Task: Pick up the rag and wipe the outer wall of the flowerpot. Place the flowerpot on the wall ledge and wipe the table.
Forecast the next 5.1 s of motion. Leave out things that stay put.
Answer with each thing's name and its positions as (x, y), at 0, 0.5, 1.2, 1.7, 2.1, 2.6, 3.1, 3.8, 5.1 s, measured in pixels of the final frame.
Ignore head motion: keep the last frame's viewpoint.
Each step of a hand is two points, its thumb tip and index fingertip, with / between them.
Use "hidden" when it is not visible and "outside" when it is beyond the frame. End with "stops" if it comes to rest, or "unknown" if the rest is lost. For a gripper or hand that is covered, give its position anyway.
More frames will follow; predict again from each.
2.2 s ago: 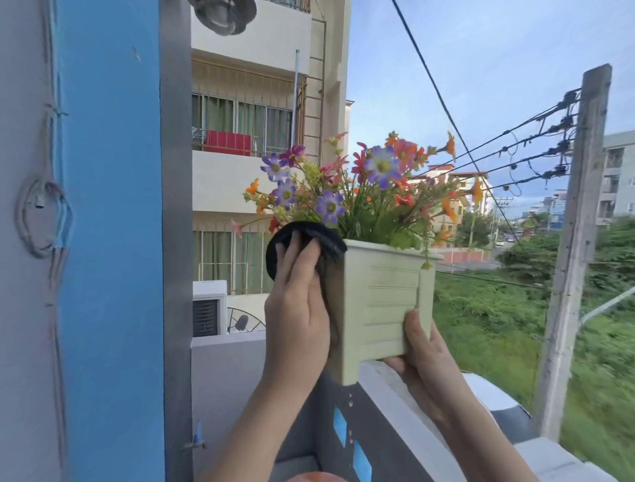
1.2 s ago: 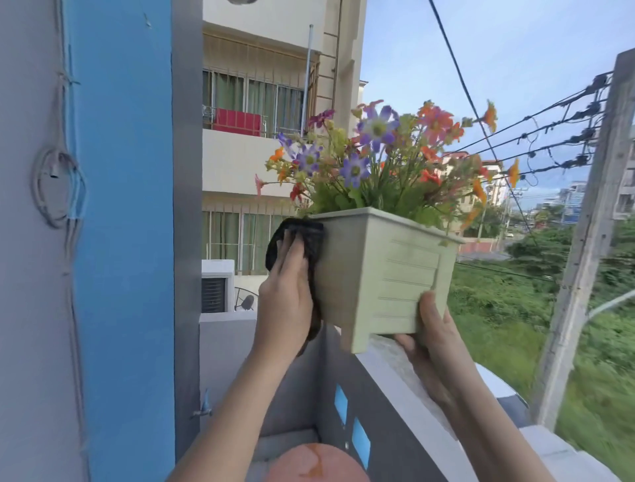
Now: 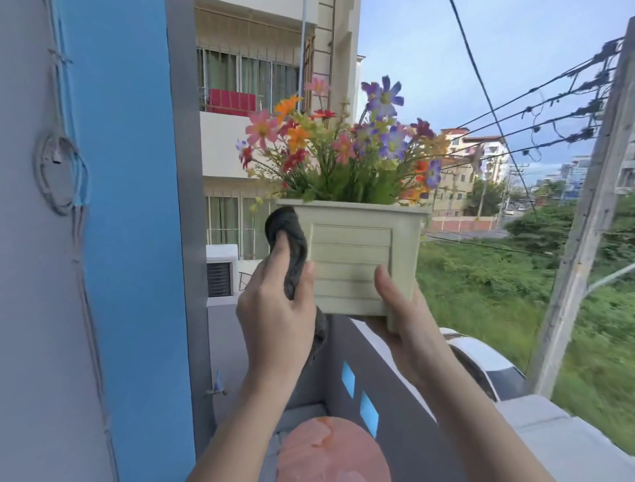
pale green flowerpot with colorful flowers: (349, 238) (371, 236) (420, 265) (433, 314) (420, 355) (417, 365) (431, 362) (427, 368) (427, 372)
dark gray and yellow rag: (297, 273) (296, 288) (369, 366) (383, 407) (363, 416) (362, 418) (359, 417) (321, 410) outside
left hand: (306, 257)/(278, 227) (301, 254)/(304, 235) (370, 335)/(383, 332) (387, 375)/(383, 370) (367, 393)/(360, 392) (361, 402)/(359, 396) (357, 402)/(353, 397) (329, 393)/(322, 391) outside
right hand: (369, 274)/(364, 257) (401, 266)/(389, 255) (441, 290)/(435, 281) (446, 333)/(448, 326) (430, 373)/(441, 373) (427, 381)/(435, 377) (435, 377)/(444, 377) (433, 379)/(442, 383) (433, 380)/(439, 382)

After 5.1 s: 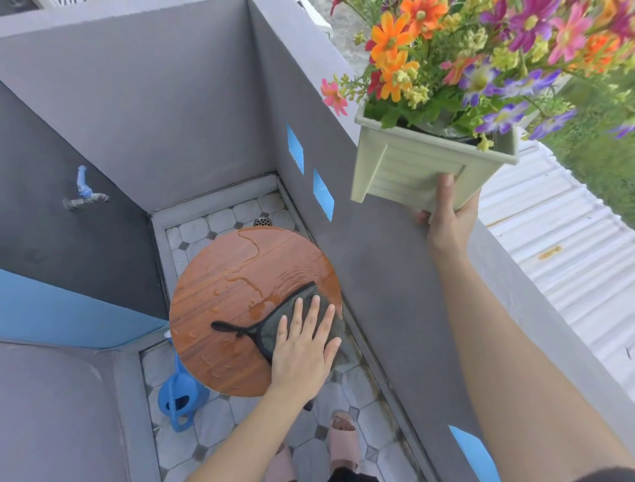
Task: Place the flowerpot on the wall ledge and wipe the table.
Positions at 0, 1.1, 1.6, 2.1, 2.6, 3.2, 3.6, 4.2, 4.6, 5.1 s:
dark gray and yellow rag: (298, 328) (297, 292) (290, 286) (291, 263) (233, 257) (186, 302) (159, 343) (304, 333) (254, 356) (150, 394)
left hand: (334, 335)/(324, 311) (319, 296)/(316, 272) (317, 301)/(314, 273) (324, 269)/(324, 249) (264, 238)/(246, 221) (172, 286)/(165, 304) (162, 316)/(162, 335) (333, 329)/(326, 304) (273, 348)/(264, 327) (126, 348)/(133, 353)
right hand: (446, 170)/(452, 166) (438, 172)/(444, 171) (445, 170)/(445, 171) (442, 170)/(444, 179) (441, 169)/(439, 181) (443, 163)/(441, 177) stops

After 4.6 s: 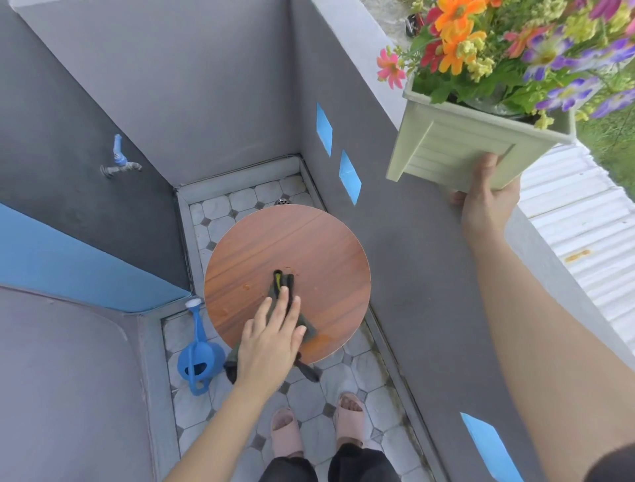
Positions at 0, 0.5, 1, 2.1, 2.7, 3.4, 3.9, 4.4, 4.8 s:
dark gray and yellow rag: (278, 328) (178, 355) (332, 295) (318, 305) (308, 304) (312, 296) (232, 273) (253, 333) (327, 335)
left hand: (297, 321)/(287, 302) (157, 310)/(163, 316) (353, 311)/(330, 263) (287, 296)/(293, 293) (313, 317)/(306, 311) (342, 299)/(341, 273) (260, 255)/(245, 234) (282, 329)/(257, 310) (366, 328)/(348, 313)

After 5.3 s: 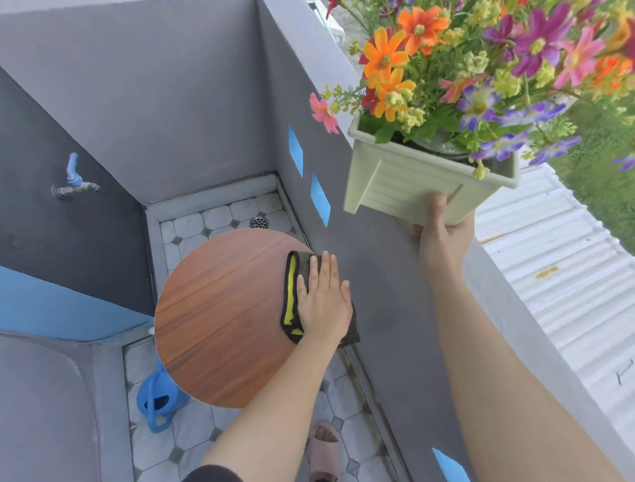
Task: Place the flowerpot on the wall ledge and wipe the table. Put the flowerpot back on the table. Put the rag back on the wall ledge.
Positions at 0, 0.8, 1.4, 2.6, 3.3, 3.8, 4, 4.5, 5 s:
pale green flowerpot with colorful flowers: (429, 165) (444, 160) (390, 169) (250, 293) (250, 308) (248, 314) (248, 320) (243, 319) (243, 319)
dark gray and yellow rag: (317, 298) (202, 270) (175, 350) (173, 349) (175, 350) (180, 340) (172, 368) outside outside
left hand: (342, 278)/(328, 253) (204, 243)/(186, 235) (159, 315)/(166, 338) (155, 314)/(158, 344) (155, 314)/(156, 345) (157, 311)/(157, 324) (148, 336)/(151, 356) outside outside
right hand: (436, 193)/(443, 187) (451, 182)/(451, 182) (399, 198)/(401, 191) (255, 334)/(265, 313) (258, 341)/(266, 340) (264, 347)/(269, 347) (262, 361)/(268, 348) outside outside

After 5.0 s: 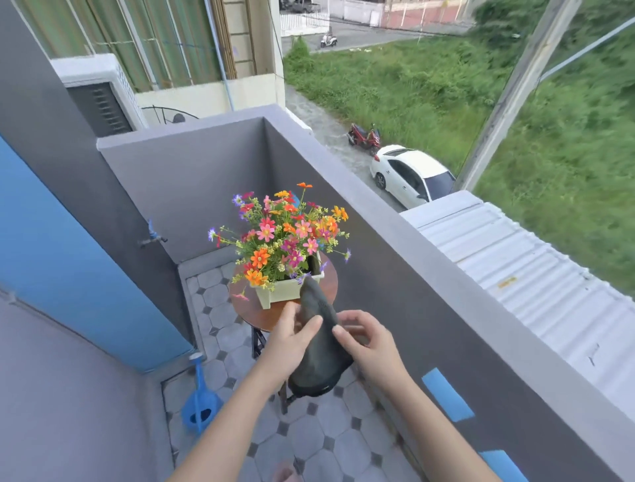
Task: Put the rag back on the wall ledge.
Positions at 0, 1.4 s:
dark gray and yellow rag: (319, 343) (451, 280)
left hand: (322, 317)/(318, 315) (445, 251)/(440, 239)
right hand: (335, 329)/(332, 324) (485, 279)/(474, 277)

